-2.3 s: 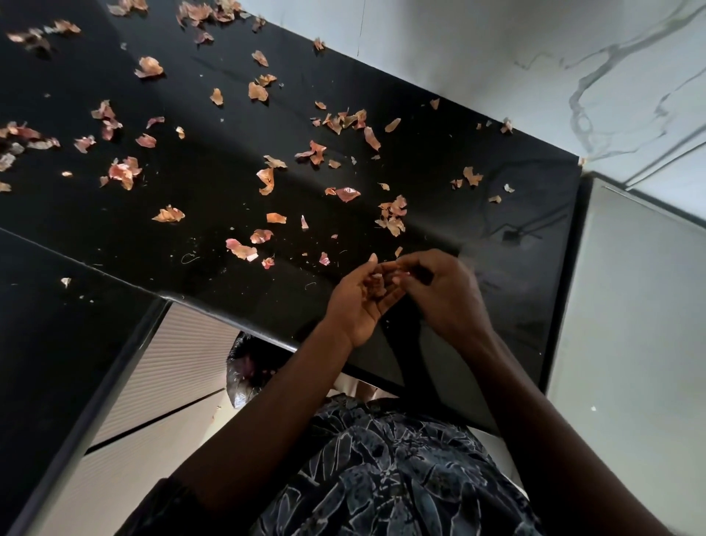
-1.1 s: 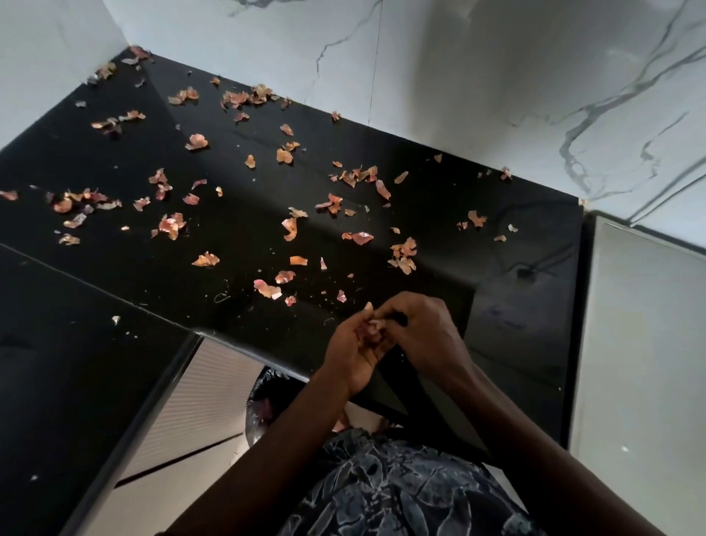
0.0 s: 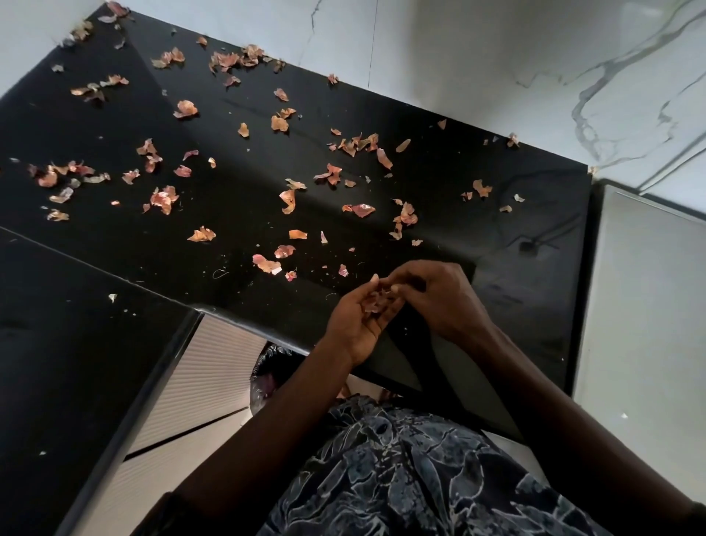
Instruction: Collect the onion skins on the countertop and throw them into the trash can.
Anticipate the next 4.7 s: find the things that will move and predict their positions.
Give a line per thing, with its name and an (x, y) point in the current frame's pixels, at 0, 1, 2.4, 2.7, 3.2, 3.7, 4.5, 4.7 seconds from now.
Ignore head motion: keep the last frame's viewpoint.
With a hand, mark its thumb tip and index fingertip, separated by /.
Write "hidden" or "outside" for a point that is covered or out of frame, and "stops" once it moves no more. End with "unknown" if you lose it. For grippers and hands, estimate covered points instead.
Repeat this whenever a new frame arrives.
handful of onion skins: (377, 302) (368, 295) (369, 302) (367, 298) (367, 303) (364, 304) (345, 314) (328, 320)
left hand: (377, 282)/(394, 284) (364, 275)/(386, 278) (365, 279)/(387, 283) (361, 274)/(385, 277) (363, 283)/(385, 287) (359, 285)/(382, 288) (342, 291)/(362, 293) (323, 297)/(343, 297)
right hand: (396, 287)/(387, 278) (397, 264)/(390, 261) (412, 225)/(409, 219) (379, 292)/(376, 280) (402, 221)/(397, 204) (405, 246)/(397, 243) (358, 262)/(362, 243) (335, 271)/(331, 255)

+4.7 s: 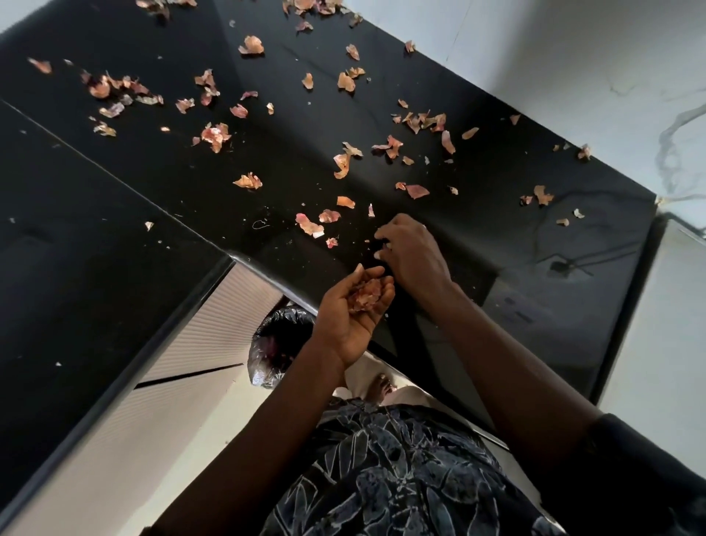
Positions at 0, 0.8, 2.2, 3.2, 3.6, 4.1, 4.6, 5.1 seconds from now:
handful of onion skins: (365, 295) (354, 296) (346, 296) (344, 295) (343, 295) (341, 297) (335, 298) (316, 302)
left hand: (365, 271)/(386, 275) (356, 272)/(375, 271) (343, 272)/(362, 274) (342, 269)/(362, 273) (342, 269)/(361, 272) (340, 272)/(359, 276) (334, 274)/(351, 276) (309, 277)/(330, 280)
right hand: (377, 248)/(376, 231) (359, 276)/(351, 268) (374, 253)/(366, 247) (407, 289)/(393, 277) (386, 322)/(384, 317) (408, 257)/(407, 249) (349, 254)/(342, 248) (349, 250)/(342, 247)

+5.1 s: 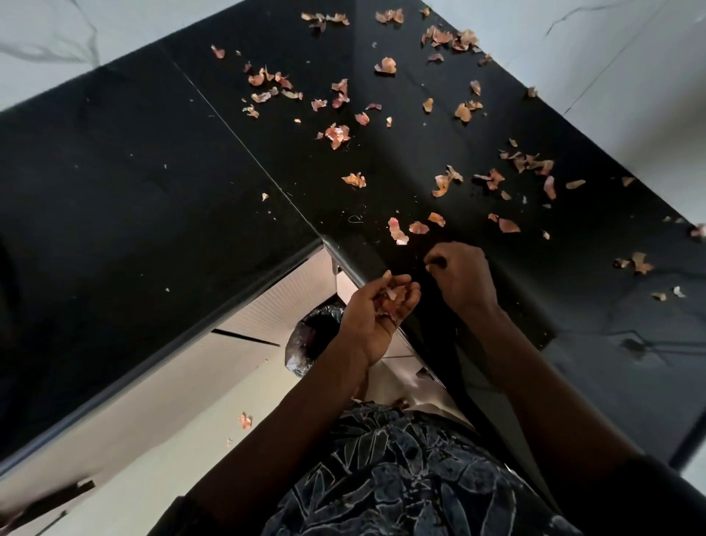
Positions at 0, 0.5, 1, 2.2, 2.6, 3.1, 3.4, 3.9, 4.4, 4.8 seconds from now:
handful of onion skins: (392, 301) (407, 291) (411, 297) (410, 294) (419, 291) (448, 284) (462, 284) (496, 279) (594, 301) (607, 309)
left hand: (391, 276)/(411, 284) (402, 265)/(428, 276) (411, 274)/(431, 282) (414, 274)/(425, 280) (428, 278)/(430, 280) (449, 254)/(470, 260) (471, 258)/(487, 269) (504, 257)/(523, 265) (607, 282)/(628, 293) (625, 290)/(642, 302)
right hand: (431, 263)/(424, 258) (438, 238)/(432, 227) (452, 257)/(445, 255) (462, 241)/(453, 237) (437, 271)/(429, 265) (466, 261)/(462, 252) (543, 233)/(550, 210) (567, 270)/(557, 263) (676, 293)/(696, 282) (650, 323)/(636, 324)

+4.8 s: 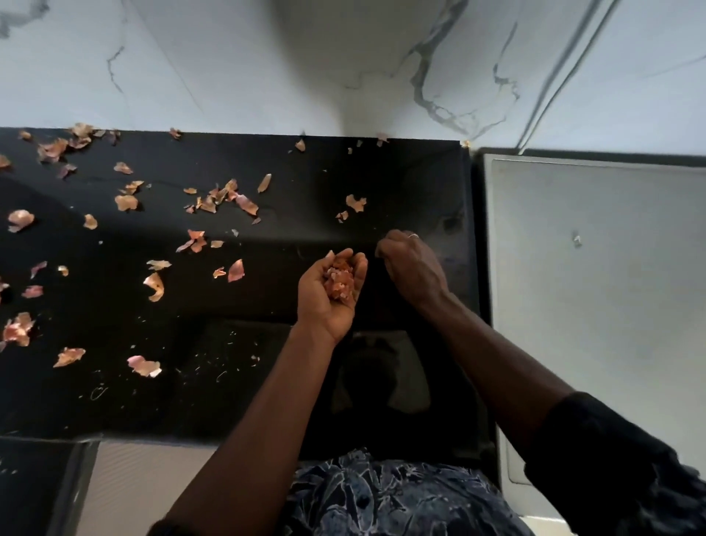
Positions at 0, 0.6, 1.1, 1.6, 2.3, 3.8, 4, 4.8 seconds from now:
handful of onion skins: (339, 281) (356, 279) (445, 272) (465, 287) (357, 296) (375, 388) (378, 416) (395, 440)
pointed pink onion skin: (236, 271) (236, 271) (236, 271) (236, 271) (236, 271) (492, 423) (492, 420) hidden
left hand: (336, 255)/(354, 253) (358, 253)/(374, 253) (454, 244)/(471, 251) (477, 260)/(490, 266) (356, 269)/(373, 273) (383, 357)/(398, 365) (388, 384)/(403, 394) (392, 401)/(422, 406)
right hand: (385, 252)/(380, 259) (455, 227)/(451, 220) (586, 251)/(582, 236) (557, 271)/(547, 260) (403, 249)/(404, 246) (505, 419)/(514, 412) (490, 424)/(497, 423) (411, 415)/(408, 411)

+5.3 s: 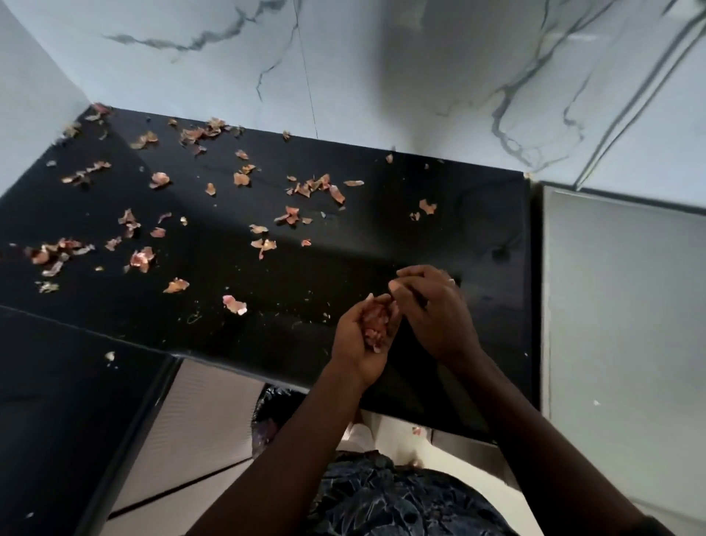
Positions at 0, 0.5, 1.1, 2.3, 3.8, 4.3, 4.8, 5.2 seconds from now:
handful of onion skins: (376, 325) (359, 268) (373, 258) (366, 238) (358, 239) (360, 245) stops
left hand: (376, 300)/(393, 301) (360, 246)/(374, 247) (370, 241)/(386, 239) (362, 217)/(378, 217) (356, 218)/(372, 217) (356, 225)/(374, 227) stops
right hand: (397, 285)/(391, 285) (417, 228)/(412, 228) (377, 228)/(374, 230) (368, 192)/(365, 196) (421, 200)/(412, 197) (403, 169)/(401, 165) (401, 183)/(392, 176) (388, 184)/(386, 179)

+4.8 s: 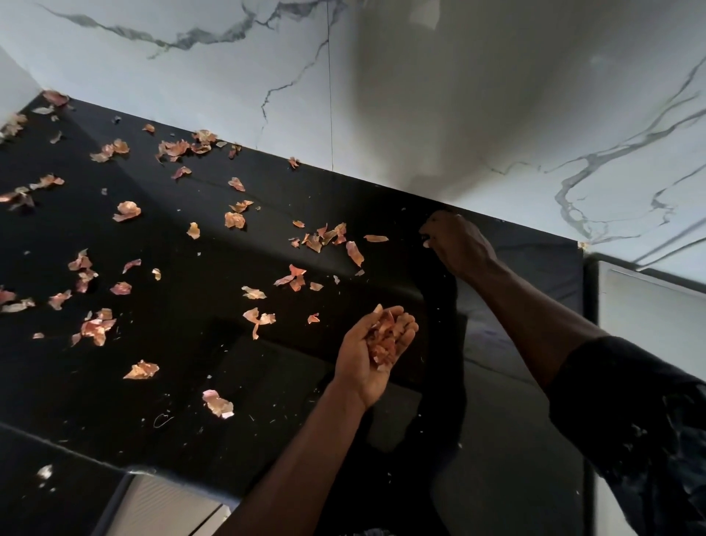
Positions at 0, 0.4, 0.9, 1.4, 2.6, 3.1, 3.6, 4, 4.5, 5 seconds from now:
handful of onion skins: (384, 338) (381, 344) (378, 347) (377, 348) (330, 356) (325, 370) (319, 374) (308, 390) (299, 394) (302, 436)
long pink onion skin: (355, 253) (355, 253) (355, 253) (355, 253) (355, 253) (374, 257) (346, 276) (349, 280) (354, 284) hidden
left hand: (383, 310)/(404, 314) (379, 316)/(401, 318) (372, 319)/(395, 321) (372, 319)/(395, 320) (325, 326)/(346, 321) (318, 337)/(340, 334) (313, 345)/(336, 343) (302, 359)/(325, 357) (292, 366)/(315, 362) (293, 411)/(316, 403)
right hand: (435, 245)/(424, 233) (421, 249)/(418, 241) (433, 250)/(424, 237) (390, 252)/(369, 228) (361, 249)/(361, 240) (375, 253)/(371, 251) (349, 284)/(347, 269) (305, 288)/(310, 275) (355, 284)/(354, 281) (302, 432)/(287, 420)

